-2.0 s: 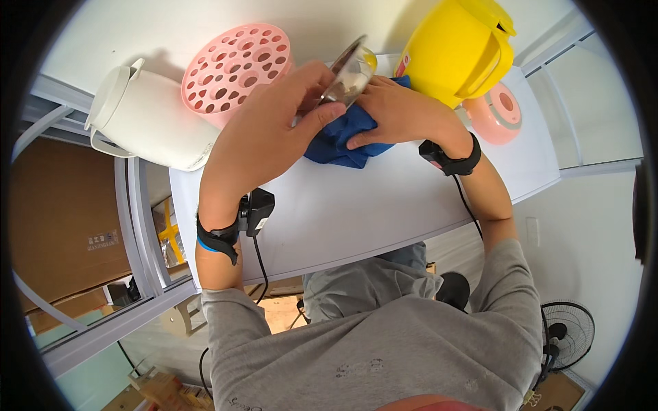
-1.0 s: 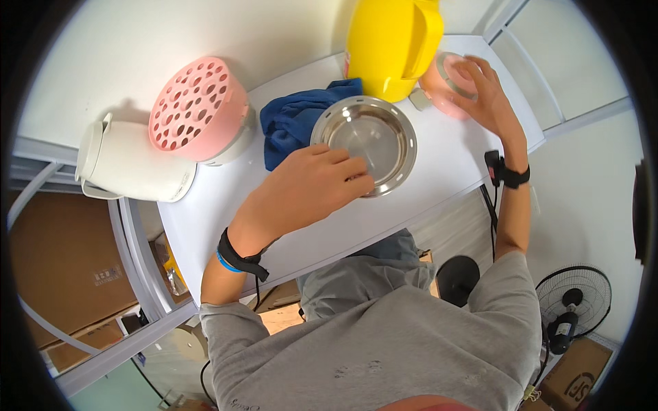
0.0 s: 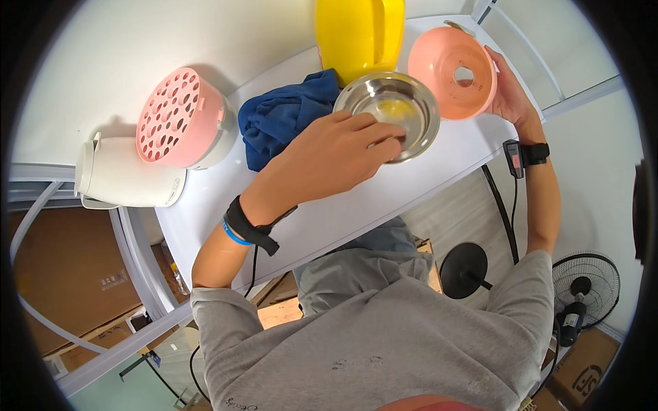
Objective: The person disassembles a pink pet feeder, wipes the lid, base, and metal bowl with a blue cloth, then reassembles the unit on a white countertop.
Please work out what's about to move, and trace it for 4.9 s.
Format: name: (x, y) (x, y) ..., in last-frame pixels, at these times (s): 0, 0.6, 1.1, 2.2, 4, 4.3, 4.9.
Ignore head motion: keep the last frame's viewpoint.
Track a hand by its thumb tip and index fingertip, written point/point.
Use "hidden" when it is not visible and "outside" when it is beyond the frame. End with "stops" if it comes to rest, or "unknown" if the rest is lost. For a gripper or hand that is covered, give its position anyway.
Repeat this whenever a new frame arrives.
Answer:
stainless steel bowl: (387, 116) (446, 101) (434, 92) (434, 84) stops
blue cloth: (282, 117) (282, 117) (282, 117) (281, 133) (225, 72) (205, 104) (209, 96)
pink dome-shaped lid: (452, 73) (433, 84) (439, 88) (437, 83) stops
pink and white base with perforated top: (185, 119) (185, 119) (185, 119) (190, 114) (226, 105) (230, 112) (238, 127)
left hand: (370, 161)/(385, 152) (427, 126)/(439, 120) (421, 131)/(426, 117) (203, 135)/(189, 93) (215, 127)/(181, 96) (215, 136)/(192, 107) (225, 130)/(192, 102)
right hand: (485, 48)/(454, 58) (469, 65)/(451, 84) (457, 84)/(455, 76) (292, 138)/(258, 107) (258, 78)/(204, 50) (244, 86)/(170, 97) (247, 83)/(183, 99)

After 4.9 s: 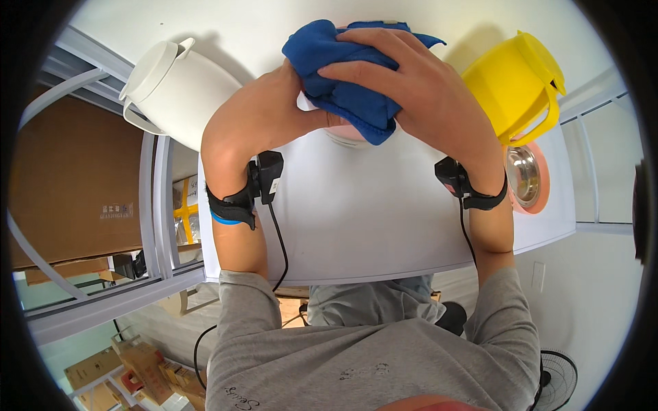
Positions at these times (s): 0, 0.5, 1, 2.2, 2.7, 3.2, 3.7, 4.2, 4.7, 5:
blue cloth: (347, 77) (374, 59) (379, 53) (393, 84) (395, 120) (388, 78) (391, 137) (406, 94) (391, 92) (390, 131)
pink and white base with perforated top: (347, 121) (361, 96) (357, 98) (338, 94) stops
left hand: (344, 120)/(311, 67) (353, 115)/(306, 50) (343, 119)/(308, 44) (352, 128)/(347, 39) (352, 122)/(353, 45) (336, 142)/(352, 47) (338, 139)/(355, 47) stops
right hand: (394, 90)/(335, 65) (427, 79)/(371, 36) (406, 91)/(389, 23) (420, 103)/(389, 63) (411, 131)/(388, 95) (412, 90)/(388, 50) (413, 135)/(376, 106) (423, 101)/(398, 66) (403, 95)/(377, 57) (402, 124)/(370, 99)

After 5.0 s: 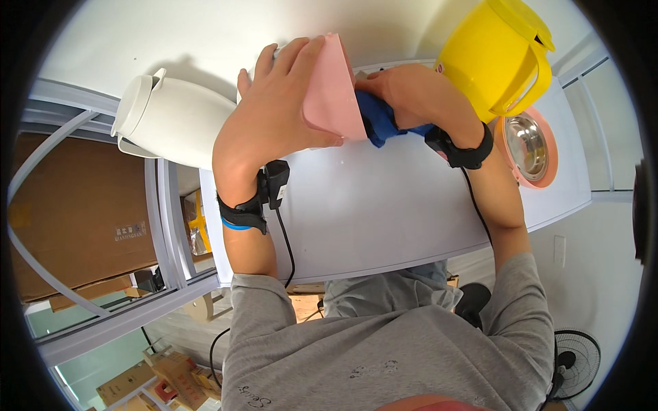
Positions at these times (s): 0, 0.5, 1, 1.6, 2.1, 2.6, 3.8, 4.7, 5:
blue cloth: (379, 118) (377, 64) (375, 99) (384, 70) (382, 88) (390, 92) (374, 79) (371, 85) (385, 124)
pink and white base with perforated top: (321, 90) (318, 92) (320, 92) (320, 94) (311, 94) (309, 115) (302, 100) (310, 92) (309, 92)
left hand: (326, 136)/(324, 42) (324, 136)/(322, 43) (324, 137)/(323, 41) (327, 138)/(324, 42) (334, 145)/(344, 75) (347, 348)/(377, 345) (311, 137)/(307, 48) (314, 142)/(301, 47) (315, 142)/(304, 47)
right hand: (391, 110)/(354, 89) (389, 68)/(362, 31) (393, 94)/(359, 75) (397, 65)/(360, 25) (387, 76)/(335, 39) (386, 89)/(330, 39) (382, 73)/(342, 33) (377, 80)/(348, 48) (388, 111)/(361, 98)

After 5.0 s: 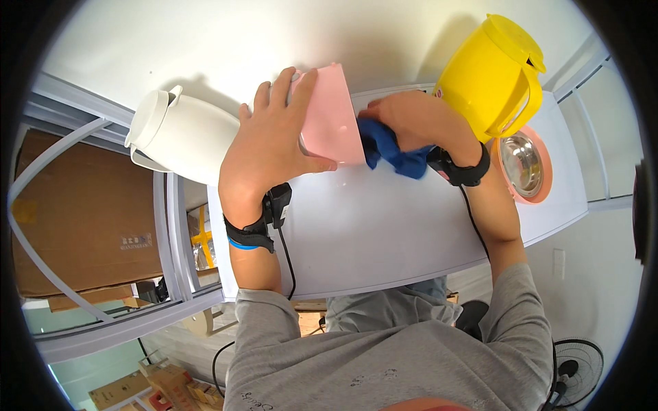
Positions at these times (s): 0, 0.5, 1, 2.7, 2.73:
blue cloth: (389, 147) (381, 111) (387, 148) (390, 152) (392, 157)
right hand: (391, 135)/(367, 122) (381, 96)/(360, 61) (387, 125)/(363, 114) (387, 136)/(362, 119) (387, 143)/(361, 126)

